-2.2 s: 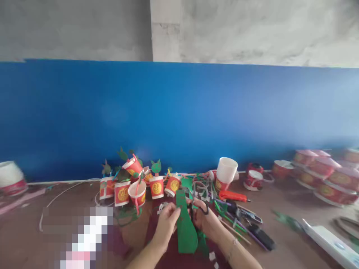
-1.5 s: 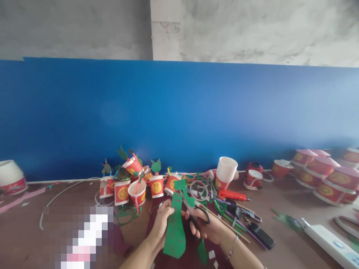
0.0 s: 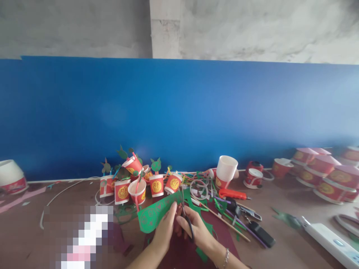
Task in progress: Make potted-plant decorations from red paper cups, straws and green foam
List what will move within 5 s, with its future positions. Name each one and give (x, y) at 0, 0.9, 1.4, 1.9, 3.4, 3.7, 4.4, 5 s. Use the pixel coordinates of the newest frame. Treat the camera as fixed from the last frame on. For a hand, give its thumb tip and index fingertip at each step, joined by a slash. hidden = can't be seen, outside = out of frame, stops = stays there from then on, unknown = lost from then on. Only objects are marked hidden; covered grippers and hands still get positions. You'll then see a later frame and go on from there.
black-handled scissors: (185, 215) (186, 214) (186, 214) (187, 214) (187, 213) (187, 214) (192, 206) (195, 209)
green foam strip: (159, 211) (159, 212) (160, 212) (160, 209) (158, 201) (158, 197) (169, 195) (189, 186)
left hand: (175, 203)/(182, 218) (176, 202)/(185, 210) (177, 202)/(186, 211) (175, 202)/(180, 202) (176, 201)/(177, 213) (173, 200)/(171, 209) (182, 208)/(181, 210) (183, 206)/(181, 211)
right hand: (177, 219)/(178, 221) (178, 217)/(179, 220) (178, 217)/(182, 221) (178, 216)/(182, 221) (179, 213)/(183, 220) (179, 212)/(183, 220) (184, 207)/(186, 212) (187, 203)/(188, 210)

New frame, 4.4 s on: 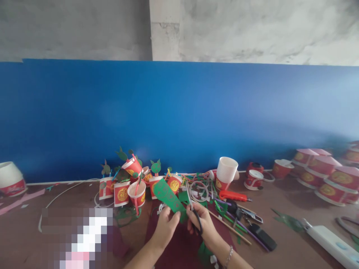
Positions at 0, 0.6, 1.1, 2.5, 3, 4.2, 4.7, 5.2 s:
black-handled scissors: (192, 208) (195, 211) (183, 222) (184, 221) stops
green foam strip: (169, 197) (189, 188) (181, 182) (188, 186) (189, 186) (190, 191) (193, 194) (195, 198)
left hand: (182, 211)/(181, 212) (183, 208)/(181, 214) (173, 200)/(172, 206) (177, 202)/(174, 210) (177, 202)/(174, 210) (179, 207)/(174, 213) (179, 210)/(174, 213) (178, 211)/(175, 212)
right hand: (184, 209)/(186, 214) (187, 205)/(188, 213) (174, 226)/(177, 229) (176, 225)/(180, 230) (176, 225)/(180, 229) (177, 224)/(181, 229) (179, 226)/(184, 233) (180, 227)/(184, 233)

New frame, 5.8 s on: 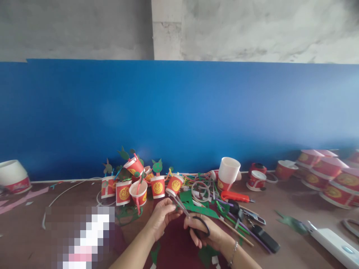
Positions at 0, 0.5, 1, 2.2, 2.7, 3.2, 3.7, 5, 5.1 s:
black-handled scissors: (188, 215) (188, 218) (187, 219) (186, 207) (202, 204) (196, 209) (186, 216) stops
green foam strip: (195, 206) (195, 206) (195, 206) (190, 207) (182, 230) (166, 207) (164, 208) (165, 211) (165, 211)
left hand: (177, 207)/(172, 209) (177, 204)/(175, 207) (177, 207)/(174, 208) (183, 207)/(183, 212) (183, 210)/(186, 219) (179, 211)/(178, 208) (177, 204)/(181, 207) (178, 205)/(187, 216) (178, 205)/(187, 216)
right hand: (186, 219)/(184, 230) (180, 222)/(184, 226) (179, 225)/(185, 229) (191, 218)/(186, 207) (192, 204)/(196, 198) (186, 210)/(188, 205) (178, 219)/(179, 221) stops

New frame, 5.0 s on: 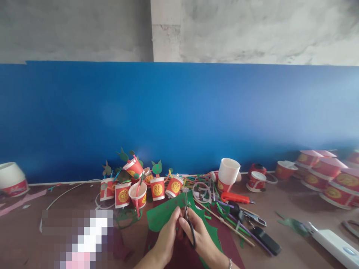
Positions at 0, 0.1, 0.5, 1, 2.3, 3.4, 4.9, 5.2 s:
black-handled scissors: (187, 218) (187, 218) (188, 217) (189, 216) (189, 216) (196, 213) (186, 223) (186, 223)
green foam strip: (165, 213) (165, 213) (165, 212) hidden (164, 205) (190, 190) stops
right hand: (180, 221)/(180, 222) (180, 220)/(180, 222) (180, 218)/(182, 221) (181, 218)/(184, 222) (181, 219)/(184, 223) (187, 210)/(189, 216) (177, 227)/(181, 232) (177, 227)/(181, 232)

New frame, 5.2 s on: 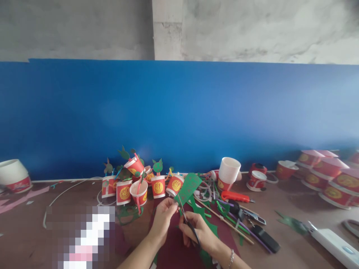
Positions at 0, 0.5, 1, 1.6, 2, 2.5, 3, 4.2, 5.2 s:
black-handled scissors: (186, 220) (186, 220) (187, 220) (187, 221) (188, 222) (189, 223) (189, 222) (195, 209) (199, 211)
green foam strip: (188, 188) (190, 190) (192, 193) (194, 196) (195, 199) (198, 210) (198, 211) (194, 198) (202, 194)
left hand: (178, 203)/(176, 209) (179, 205)/(175, 211) (180, 207)/(174, 211) (179, 210)/(175, 211) (178, 212)/(175, 211) (177, 214)/(179, 210) (177, 214)/(176, 212) (175, 211)/(171, 209) (177, 204)/(177, 204)
right hand: (177, 224)/(182, 229) (177, 225)/(182, 229) (179, 226)/(184, 230) (181, 227)/(185, 233) (182, 229)/(187, 234) (185, 231)/(188, 234) (185, 229)/(190, 238) (185, 210)/(194, 218) (188, 209)/(197, 214)

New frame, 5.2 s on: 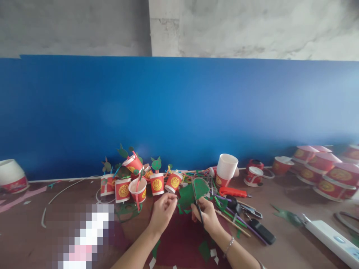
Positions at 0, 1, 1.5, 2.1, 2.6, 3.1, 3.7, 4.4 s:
black-handled scissors: (197, 206) (194, 203) (187, 213) (186, 210) (185, 210) (185, 213) (189, 197) (186, 190)
green foam strip: (200, 190) (176, 194) (163, 191) (172, 195) (171, 195) (166, 196) (177, 201) (179, 199)
left hand: (176, 200)/(176, 201) (182, 202)/(179, 207) (167, 191)/(170, 199) (176, 198)/(176, 200) (175, 197)/(175, 198) (174, 197)/(172, 192) (173, 208)/(170, 192) (173, 206)/(176, 203)
right hand: (187, 205)/(196, 210) (186, 205)/(189, 206) (181, 219)/(185, 221) (178, 213)/(182, 218) (177, 214)/(182, 219) (176, 214)/(182, 221) (189, 203)/(187, 194) (190, 200)/(184, 190)

